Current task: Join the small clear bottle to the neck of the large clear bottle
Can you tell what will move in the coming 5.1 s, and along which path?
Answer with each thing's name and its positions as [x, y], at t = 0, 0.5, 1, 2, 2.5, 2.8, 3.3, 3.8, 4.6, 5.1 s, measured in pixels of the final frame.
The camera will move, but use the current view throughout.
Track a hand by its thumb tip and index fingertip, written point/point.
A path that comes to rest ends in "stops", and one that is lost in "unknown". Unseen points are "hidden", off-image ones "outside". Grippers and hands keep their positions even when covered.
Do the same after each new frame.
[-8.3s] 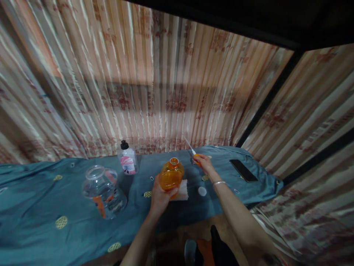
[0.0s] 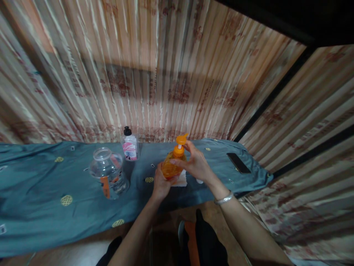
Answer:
right hand: [173, 159]/[177, 144] [171, 158]/[178, 144] [175, 155]/[173, 150] [177, 153]/[171, 146] [177, 154]/[174, 149] [172, 154]/[178, 147] [172, 158]/[174, 145] [173, 155]/[177, 147] [172, 152]/[178, 151] [175, 154]/[172, 150]

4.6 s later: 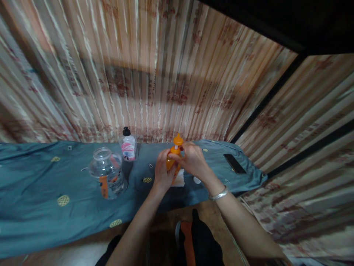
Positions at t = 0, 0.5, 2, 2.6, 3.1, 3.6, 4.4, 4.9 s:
left hand: [176, 162]/[171, 151] [177, 161]/[172, 151] [176, 158]/[174, 150] [178, 160]/[174, 150] [180, 161]/[174, 150] [181, 165]/[174, 150] [170, 176]/[165, 160] [170, 178]/[163, 163]

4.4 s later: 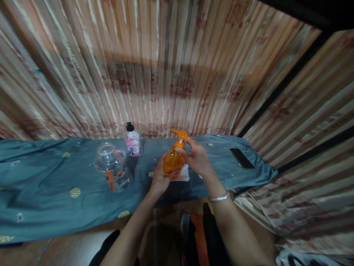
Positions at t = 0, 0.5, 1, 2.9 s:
orange translucent soap bottle: [173, 161] [174, 163] [175, 162] [161, 158]
orange pump dispenser head: [181, 138] [183, 142] [183, 141] [158, 131]
white paper tissue: [183, 174] [183, 174] [183, 174] [174, 167]
left hand: [174, 170]/[168, 154] [174, 172]/[167, 158] [174, 172]/[166, 157] [167, 163]/[156, 154]
right hand: [177, 148]/[179, 143] [178, 153]/[176, 146] [177, 152]/[176, 145] [179, 175]/[177, 168]

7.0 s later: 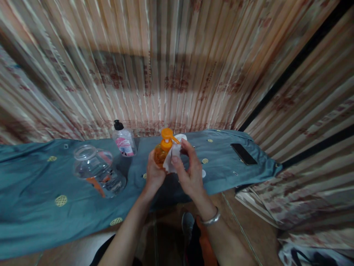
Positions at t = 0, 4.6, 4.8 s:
orange pump dispenser head: [167, 137] [160, 136] [155, 131]
white paper tissue: [175, 154] [174, 171] [173, 167]
left hand: [169, 161]/[161, 150] [167, 172]/[158, 159] [165, 169]/[156, 159]
right hand: [173, 159]/[178, 142] [169, 177]/[168, 161] [172, 171]/[168, 161]

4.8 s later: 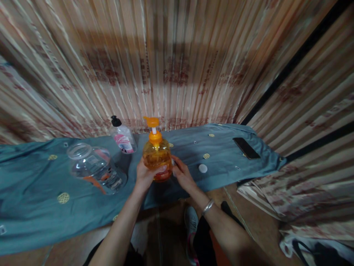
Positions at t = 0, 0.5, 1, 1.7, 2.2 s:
orange translucent soap bottle: [158, 157] [150, 151] [146, 152] [135, 150] [134, 150]
orange pump dispenser head: [154, 127] [127, 112] [116, 120] [109, 115] [107, 111]
white paper tissue: [173, 163] [165, 183] [173, 174] [153, 181] [166, 174]
left hand: [165, 166]/[155, 156] [159, 158]/[148, 149] [156, 159]/[145, 150] [147, 158]/[136, 148] [147, 157]/[135, 147]
right hand: [172, 167]/[168, 157] [172, 158]/[158, 165] [176, 155]/[167, 162] [165, 185]/[152, 183] [173, 176]/[165, 167]

